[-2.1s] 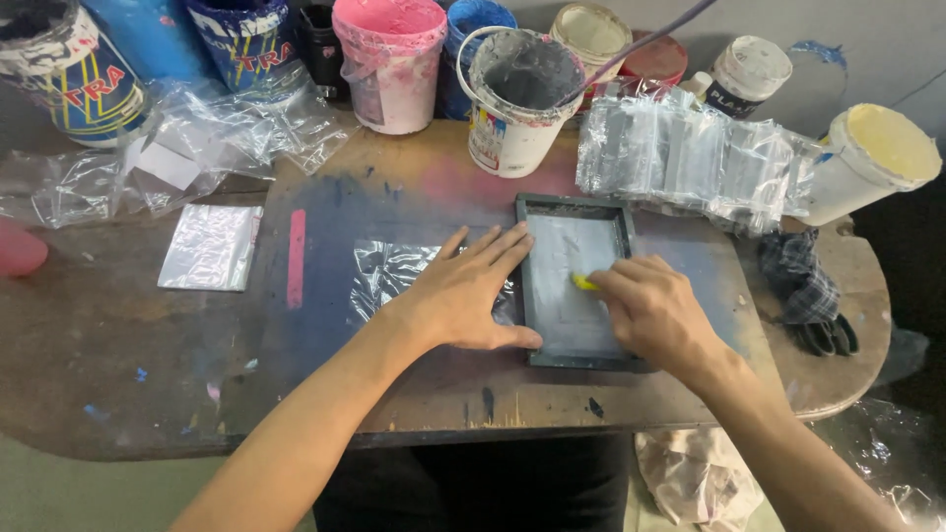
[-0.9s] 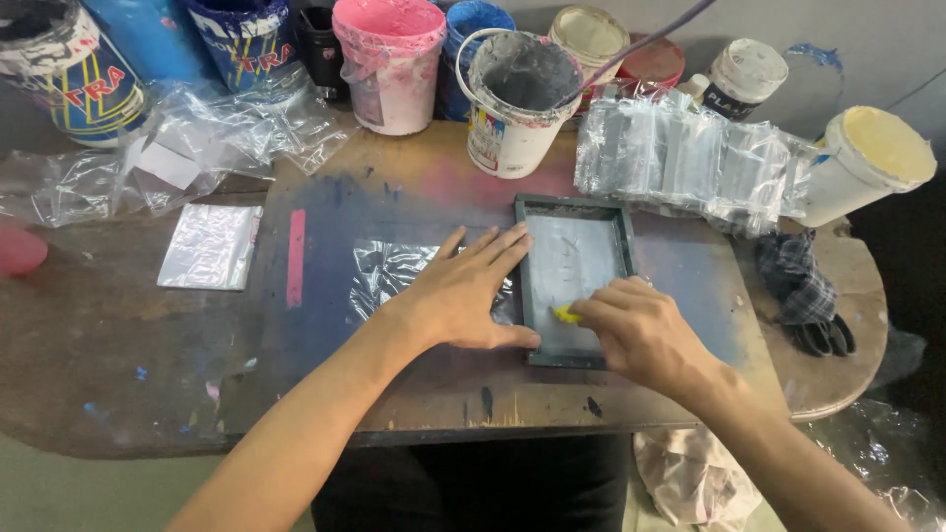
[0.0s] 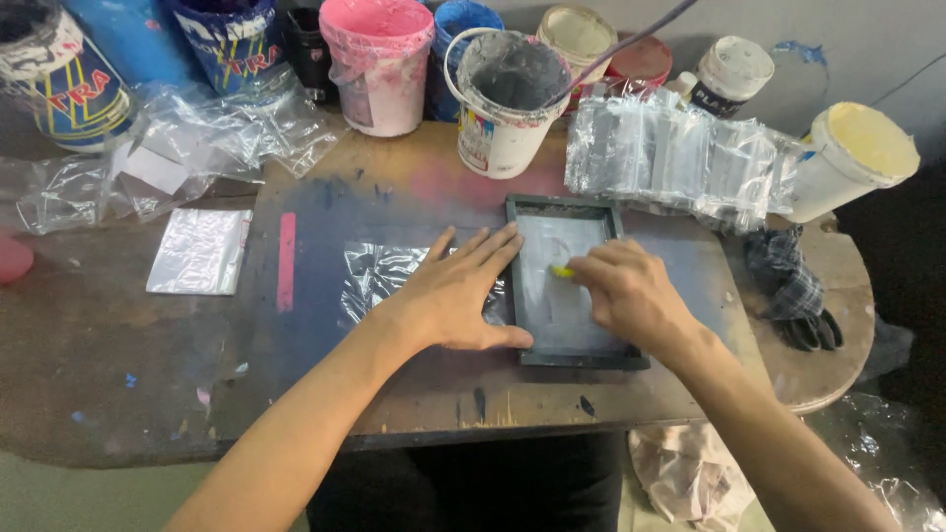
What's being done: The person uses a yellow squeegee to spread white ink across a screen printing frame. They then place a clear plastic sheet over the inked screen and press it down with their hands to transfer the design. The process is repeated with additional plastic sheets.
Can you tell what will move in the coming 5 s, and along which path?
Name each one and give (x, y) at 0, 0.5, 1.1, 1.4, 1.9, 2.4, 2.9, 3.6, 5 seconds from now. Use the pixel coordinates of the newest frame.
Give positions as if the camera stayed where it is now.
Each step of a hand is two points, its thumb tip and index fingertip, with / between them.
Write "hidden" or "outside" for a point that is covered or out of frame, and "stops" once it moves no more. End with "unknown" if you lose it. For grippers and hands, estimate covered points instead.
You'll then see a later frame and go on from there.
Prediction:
yellow squeegee: (562, 272) (580, 293) (561, 293) (569, 327) (567, 233) (585, 319) (549, 242) (559, 240) (563, 299)
right hand: (578, 266)/(568, 276) (595, 291)/(587, 288) (579, 287)/(564, 294) (594, 325)/(572, 328) (585, 229)/(576, 231) (612, 320)/(591, 325) (567, 236)/(551, 240) (574, 236)/(569, 234) (584, 294)/(567, 299)

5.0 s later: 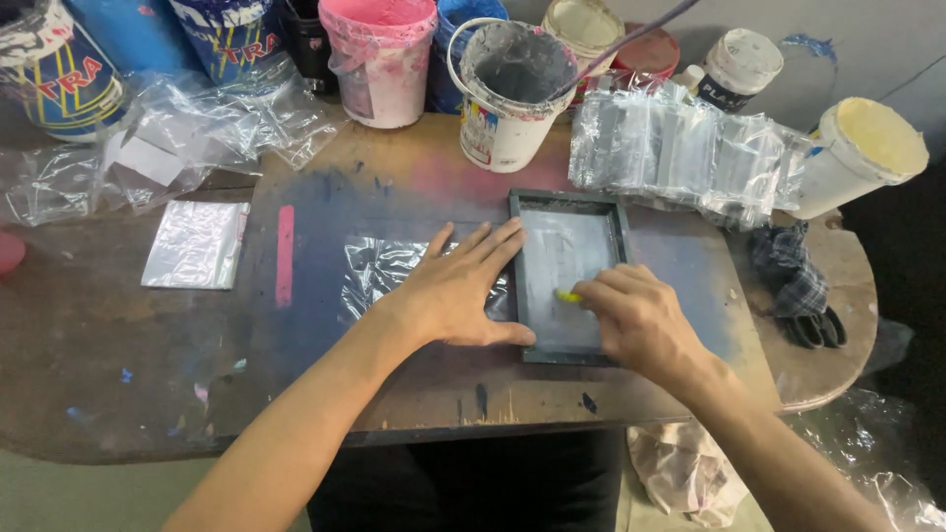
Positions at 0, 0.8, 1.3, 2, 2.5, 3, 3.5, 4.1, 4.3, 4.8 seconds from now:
yellow squeegee: (568, 297) (620, 280) (618, 281) (623, 278) (632, 281) (699, 247) (573, 264) (551, 271) stops
dark screen printing frame: (573, 276) (573, 276) (579, 283) (584, 277) (591, 282) (643, 243) (519, 276) (505, 271) stops
left hand: (539, 339)/(525, 235) (542, 346)/(521, 242) (512, 289)/(512, 218) (481, 309)/(485, 260) (493, 310)/(489, 258) (499, 300)/(487, 262) (475, 277)/(439, 255) (447, 268)/(424, 243) (458, 264)/(437, 241) (458, 263)/(438, 241)
right hand: (589, 292)/(571, 296) (620, 279)/(648, 264) (625, 309)/(642, 289) (634, 307)/(650, 284) (646, 312)/(661, 287) (710, 289)/(717, 252) (583, 297)/(595, 274) (631, 290)/(628, 262) (614, 296)/(612, 265) (605, 300)/(603, 269)

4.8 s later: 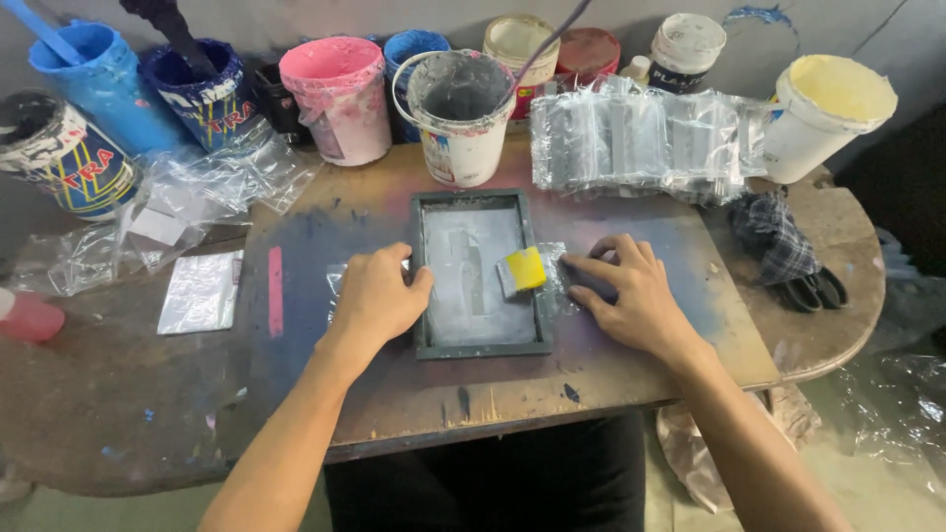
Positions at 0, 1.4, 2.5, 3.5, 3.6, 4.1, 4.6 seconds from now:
yellow squeegee: (522, 270) (522, 270) (475, 246) (480, 263) (485, 290) (462, 235) (484, 324)
right hand: (573, 290)/(568, 261) (575, 288)/(566, 259) (458, 259)/(479, 252) (479, 275)/(477, 274) (484, 303)/(484, 303) (468, 240)/(455, 236) (480, 331)/(478, 333)

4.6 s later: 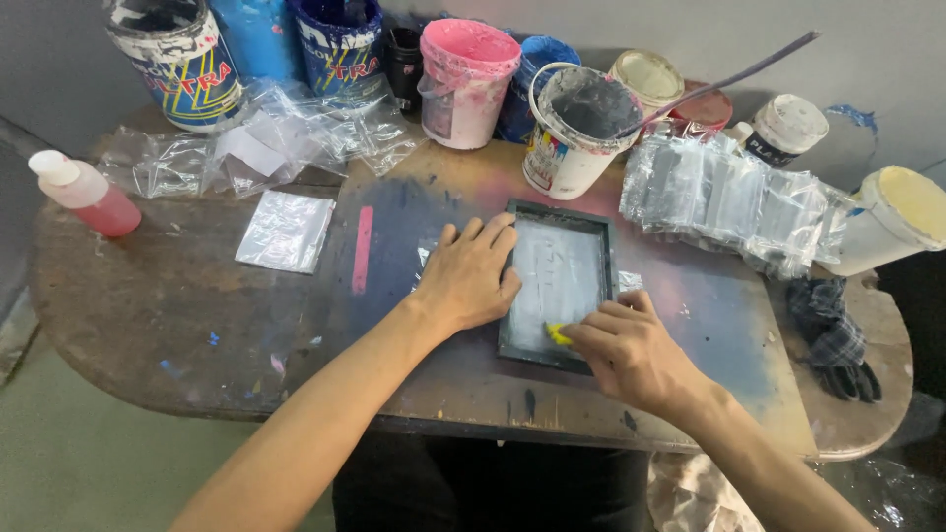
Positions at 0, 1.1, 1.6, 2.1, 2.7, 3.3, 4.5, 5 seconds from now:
yellow squeegee: (559, 334) (564, 284) (540, 296) (573, 247) (557, 337) (550, 249) (557, 334) (566, 231)
right hand: (570, 341)/(567, 341) (580, 284)/(571, 282) (554, 292)/(542, 302) (587, 248)/(580, 244) (578, 341)/(563, 345) (563, 247)/(557, 250) (584, 336)/(566, 344) (579, 228)/(575, 226)

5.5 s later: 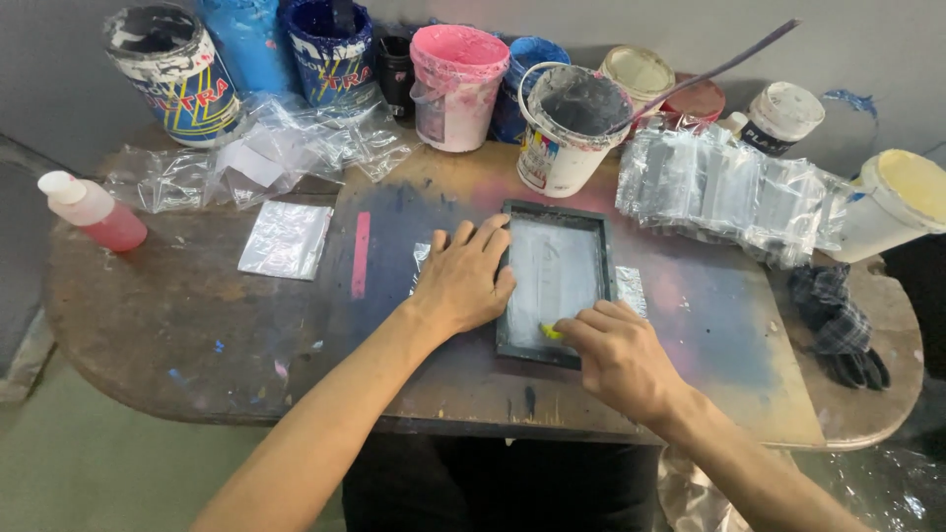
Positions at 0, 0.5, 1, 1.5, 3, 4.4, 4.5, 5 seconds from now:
yellow squeegee: (551, 331) (559, 225) (560, 325) (536, 248) (561, 313) (610, 297) stops
left hand: (507, 269)/(504, 248) (508, 269)/(506, 244) (505, 270)/(506, 246) (507, 268)/(505, 244) (506, 271)/(503, 249) (520, 254)/(493, 255) (523, 255)/(492, 260) (517, 266)/(491, 266)
right hand: (573, 330)/(557, 336) (569, 224)/(561, 224) (585, 322)/(565, 325) (549, 246)/(540, 250) (575, 316)/(567, 309) (644, 310)/(637, 287) stops

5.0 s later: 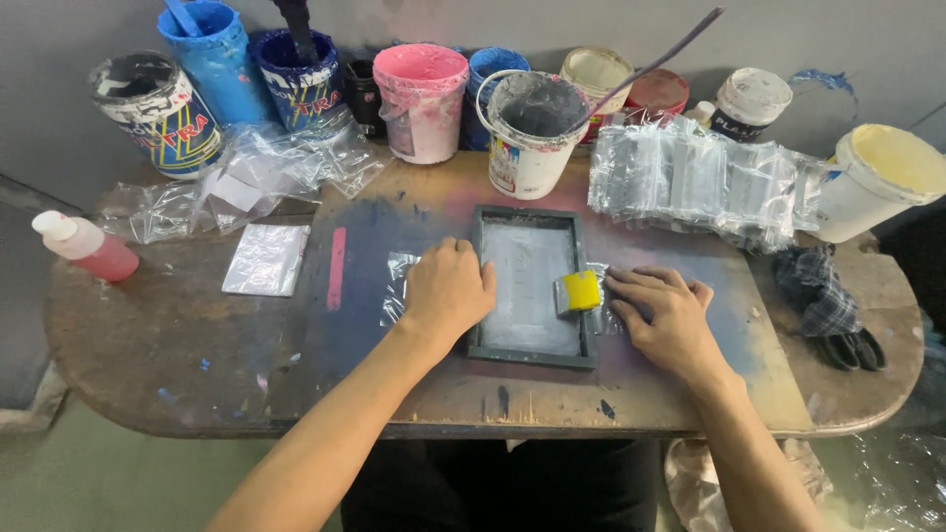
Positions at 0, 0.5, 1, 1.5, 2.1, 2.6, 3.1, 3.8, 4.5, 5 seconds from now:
dark screen printing frame: (531, 285) (531, 280) (532, 279) (531, 281) (470, 256) (467, 283) stops
left hand: (487, 267)/(463, 269) (481, 265)/(466, 268) (482, 266)/(467, 268) (478, 264)/(465, 272) (405, 236)/(389, 248) (411, 261)/(395, 274) (407, 262)/(394, 273) (406, 264)/(394, 277) (386, 281)/(391, 270) (379, 256)/(376, 237)
right hand: (614, 303)/(604, 283) (612, 302)/(604, 284) (614, 304)/(605, 285) (614, 304)/(605, 284) (618, 304)/(606, 282) (618, 305)/(605, 280) (618, 305)/(606, 282) (618, 305)/(607, 277) (613, 308)/(605, 280) (625, 284)/(623, 260)

